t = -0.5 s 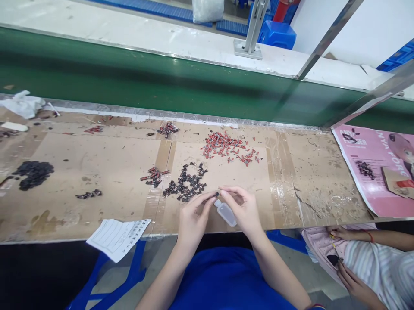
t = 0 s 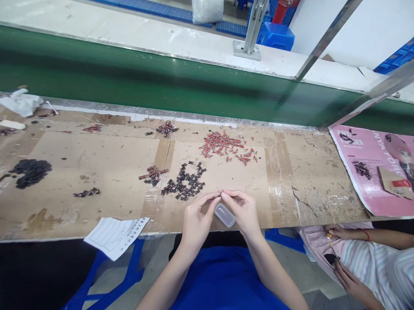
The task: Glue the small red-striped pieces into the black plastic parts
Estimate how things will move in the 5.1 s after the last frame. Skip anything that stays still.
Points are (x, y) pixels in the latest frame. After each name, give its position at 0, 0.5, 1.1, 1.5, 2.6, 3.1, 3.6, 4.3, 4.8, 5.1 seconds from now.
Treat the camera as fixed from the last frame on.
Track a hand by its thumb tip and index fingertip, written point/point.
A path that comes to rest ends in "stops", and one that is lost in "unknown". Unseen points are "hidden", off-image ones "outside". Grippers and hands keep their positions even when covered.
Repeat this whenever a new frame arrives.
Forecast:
small glue bottle with teal nozzle: (224, 215) (224, 215) (224, 215) (223, 211) (253, 192) (241, 196) (239, 196) (239, 196) (247, 194) (246, 186)
small black plastic part: (219, 195) (222, 197) (216, 197) (151, 184) (145, 192) stops
small red-striped piece: (221, 193) (226, 196) (222, 199) (155, 184) hidden hidden hidden hidden hidden hidden
left hand: (219, 199)/(221, 196) (225, 201)/(226, 198) (225, 199)/(224, 200) (155, 187)/(155, 183) (212, 200)/(217, 199) (214, 201)/(213, 194) (214, 200)/(213, 195) (214, 200)/(213, 197) stops
right hand: (221, 195)/(221, 193) (226, 198)/(228, 195) (221, 203)/(226, 195) (222, 209)/(229, 192) (254, 187)/(251, 190) (236, 193)/(237, 196) (234, 193)/(235, 197) (234, 193)/(235, 198) (244, 191)/(243, 194) (242, 192)/(247, 184)

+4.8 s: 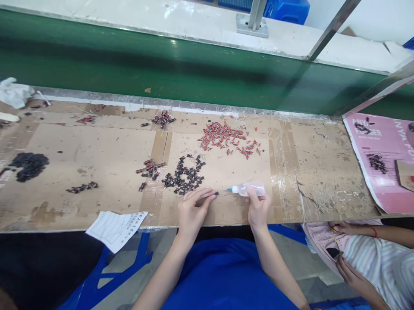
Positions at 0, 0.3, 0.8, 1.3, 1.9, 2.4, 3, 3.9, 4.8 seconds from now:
small glue bottle with teal nozzle: (248, 189) (248, 182) (252, 180) (252, 180) (252, 180) (252, 180) (252, 179) (259, 187) (255, 192)
small black plastic part: (216, 194) (215, 194) (212, 193) (217, 190) (213, 194) (213, 200) (160, 175) hidden hidden
small red-striped piece: hidden hidden (257, 151) (220, 186) (214, 192) (216, 198) (162, 174) hidden hidden
small black plastic part: hidden hidden hidden hidden hidden hidden hidden (189, 180) (222, 187)
left hand: (214, 194)/(213, 193) (212, 196)/(213, 194) (208, 196)/(212, 192) (212, 194)/(215, 190) (212, 198)/(213, 196) (216, 202)/(215, 199) (162, 179)/(165, 176) (172, 185)/(188, 182) (218, 188)/(222, 187)
right hand: (246, 186)/(244, 189) (244, 187)/(249, 179) (258, 153)/(256, 152) (224, 186)/(225, 189) (213, 194)/(215, 195) (215, 201)/(218, 198) (245, 180)/(249, 172) (254, 189)/(254, 182) (252, 187)/(250, 192)

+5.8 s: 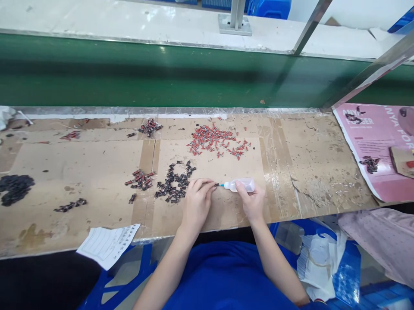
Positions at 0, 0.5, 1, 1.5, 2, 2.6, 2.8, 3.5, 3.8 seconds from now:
small glue bottle with teal nozzle: (240, 185) (238, 185) (239, 185) (241, 185) (234, 184) (229, 184) stops
small black plastic part: (217, 184) (217, 184) (216, 185) (217, 184) (202, 184) (201, 187) (201, 186) (202, 193) (203, 197)
small red-striped piece: hidden hidden hidden hidden hidden (215, 156) (207, 179) (203, 193) (205, 196)
left hand: (213, 186)/(217, 185) (212, 184)/(216, 186) (211, 184)/(215, 186) (211, 184)/(216, 186) (198, 186)/(199, 186) (198, 191)/(200, 187) (197, 190)/(198, 187) (198, 198)/(201, 195) (200, 201)/(202, 198)
right hand: (235, 182)/(234, 186) (234, 182)/(233, 185) (235, 183)/(233, 185) (239, 181)/(237, 185) (235, 174)/(238, 169) (219, 157)/(214, 155) (208, 177)/(206, 176) (201, 194)/(201, 193) (201, 198)/(202, 198)

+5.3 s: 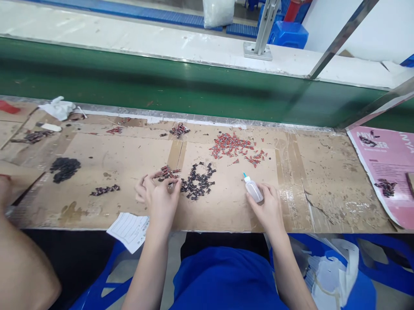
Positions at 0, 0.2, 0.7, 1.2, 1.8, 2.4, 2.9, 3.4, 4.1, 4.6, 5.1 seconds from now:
small glue bottle with teal nozzle: (253, 189) (262, 186) (272, 192) (264, 195) (260, 193) (260, 194) (268, 192) (275, 193) stops
small black plastic part: hidden hidden (228, 193) (234, 193) (234, 192) (234, 192) (234, 193) (224, 194) (218, 183) (223, 188) (226, 193)
small red-striped piece: hidden hidden hidden hidden hidden hidden hidden hidden (223, 181) (226, 187) (229, 191)
left hand: (179, 178)/(178, 182) (182, 180)/(182, 183) (221, 192)/(225, 193) (230, 193)/(233, 190) (230, 193)/(232, 192) (229, 193)/(231, 194) (230, 192)/(232, 193) (217, 192)/(224, 194) (214, 186)/(217, 184) (220, 192)/(223, 190) (226, 196)/(227, 194)
right hand: (248, 193)/(252, 186) (256, 191)/(260, 184) (271, 188)/(268, 191) (260, 191)/(257, 198) (254, 191)/(251, 195) (255, 191)/(251, 195) (263, 189)/(260, 194) (245, 167)/(244, 165) (225, 180)/(219, 183) (226, 187)/(223, 188) (229, 193)/(229, 192)

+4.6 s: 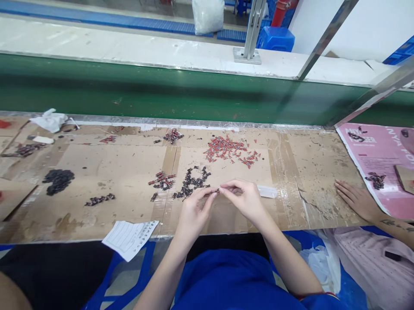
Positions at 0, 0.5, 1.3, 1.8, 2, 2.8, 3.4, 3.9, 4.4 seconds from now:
small glue bottle with teal nozzle: (267, 191) (267, 191) (261, 191) (279, 190) (283, 188) (254, 200) (248, 202) stops
left hand: (214, 194)/(218, 192) (220, 198)/(221, 196) (176, 170)/(178, 168) (184, 168)/(190, 166) (198, 171)/(204, 173) (224, 203)/(226, 199) stops
right hand: (220, 189)/(217, 190) (223, 194)/(223, 194) (257, 193)/(257, 186) (275, 190)/(278, 186) (281, 187)/(282, 185) (250, 197)/(250, 198) (244, 199)/(245, 203) stops

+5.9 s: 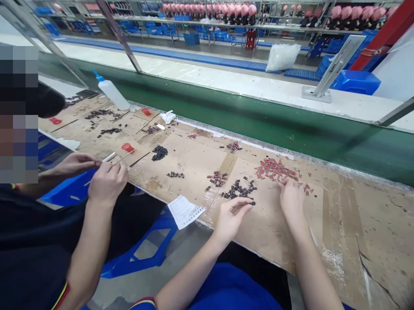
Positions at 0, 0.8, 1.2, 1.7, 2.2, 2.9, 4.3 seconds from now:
small glue bottle with teal nozzle: hidden (316, 233) (316, 233) (316, 233) (305, 230) (306, 228) (307, 232)
small black plastic part: (253, 203) (265, 215) (268, 218) (265, 221) (221, 179) hidden hidden
small red-striped piece: hidden (271, 216) (271, 218) (269, 222) (223, 179) hidden hidden
left hand: (254, 205)/(253, 203) (261, 216)/(263, 214) (265, 219)/(266, 219) (268, 224)/(264, 223) (223, 179)/(222, 180) (235, 185)/(236, 187) (261, 216)/(263, 212)

